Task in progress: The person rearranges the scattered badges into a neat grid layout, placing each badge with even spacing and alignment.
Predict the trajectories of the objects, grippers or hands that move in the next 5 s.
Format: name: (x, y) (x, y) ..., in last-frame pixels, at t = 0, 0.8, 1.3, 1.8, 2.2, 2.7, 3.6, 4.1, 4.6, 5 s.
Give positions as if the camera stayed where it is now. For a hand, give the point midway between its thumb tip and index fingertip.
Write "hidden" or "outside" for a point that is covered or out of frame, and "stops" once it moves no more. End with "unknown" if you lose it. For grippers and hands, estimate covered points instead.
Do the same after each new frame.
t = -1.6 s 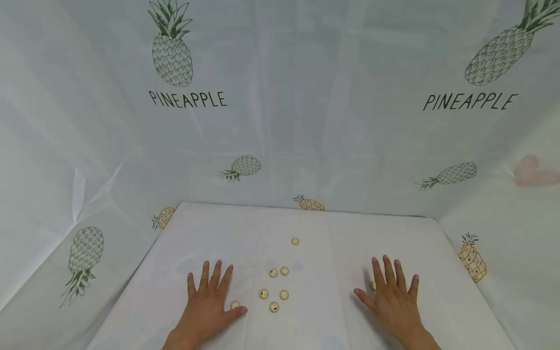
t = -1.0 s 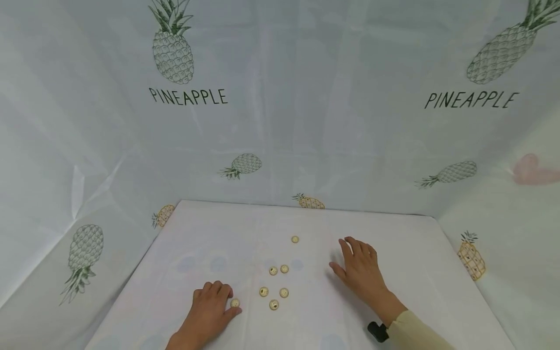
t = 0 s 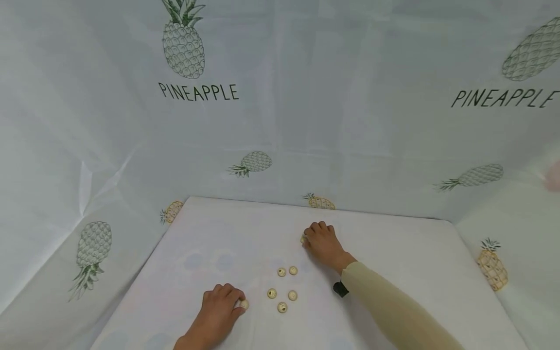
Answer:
round wooden bead: (304, 240) (307, 241) (311, 242) (333, 246) (338, 249) stops
right hand: (307, 242) (309, 245) (314, 245) (339, 249) (343, 252) (342, 250) (343, 251) (347, 250) (360, 256) (385, 274)

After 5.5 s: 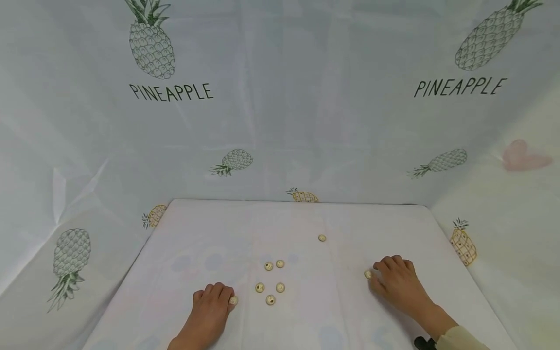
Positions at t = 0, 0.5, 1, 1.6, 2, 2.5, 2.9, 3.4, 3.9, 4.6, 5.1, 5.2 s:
round wooden bead: (368, 274) (367, 272) (369, 271) (367, 271) (368, 271) (368, 271) (366, 265) (355, 256) (334, 239) (310, 237) stops
right hand: (378, 278) (373, 277) (384, 272) (373, 275) (372, 277) (372, 276) (374, 267) (361, 257) (339, 241) (315, 239) stops

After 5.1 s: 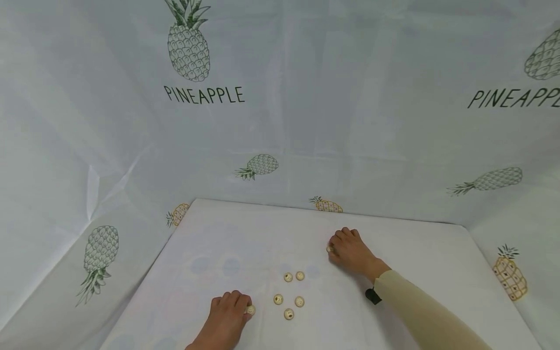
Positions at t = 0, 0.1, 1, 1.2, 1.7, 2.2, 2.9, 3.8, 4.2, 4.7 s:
round wooden bead: (407, 312) (407, 312) (407, 312) (407, 312) (407, 312) (407, 312) (406, 309) (405, 307) (396, 302) (377, 292)
right hand: (334, 253) (334, 252) (333, 252) (334, 251) (357, 256) (406, 289) (412, 318) (410, 315) (402, 308) (383, 297)

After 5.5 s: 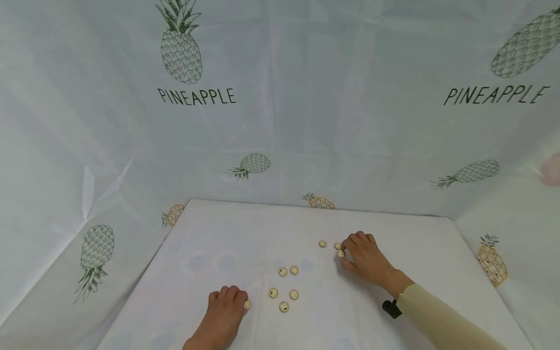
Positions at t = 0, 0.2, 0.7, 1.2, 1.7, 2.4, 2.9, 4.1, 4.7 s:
round wooden bead: (341, 254) (334, 244) (318, 241) (303, 242) stops
right hand: (346, 258) (340, 249) (323, 245) (306, 246) (306, 245) (307, 245) (310, 244) (296, 290) (297, 297)

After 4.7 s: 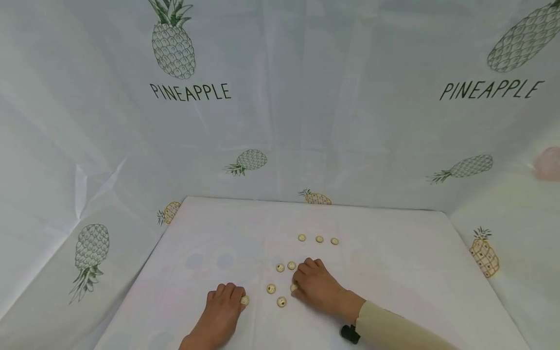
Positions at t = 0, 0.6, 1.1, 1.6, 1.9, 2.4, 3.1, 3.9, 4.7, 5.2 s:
round wooden bead: (294, 288) (295, 288) (295, 289) (308, 277) (326, 264) (343, 256) (338, 255) stops
right hand: (295, 293) (296, 294) (297, 295) (312, 280) (331, 268) (348, 260) (342, 259) (341, 260) (341, 260) (319, 255)

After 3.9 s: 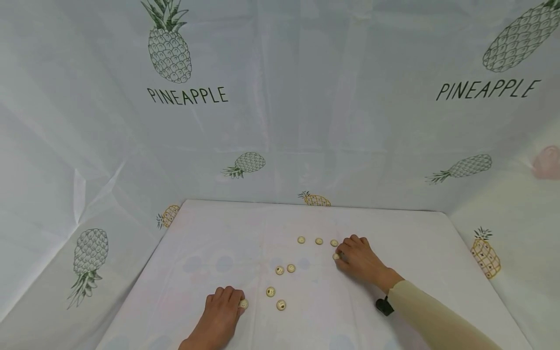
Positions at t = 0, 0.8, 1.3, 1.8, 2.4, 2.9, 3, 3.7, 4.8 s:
right hand: (340, 261) (341, 262) (318, 257) (293, 270) (294, 272) (294, 274) (294, 274) (294, 276) (303, 270)

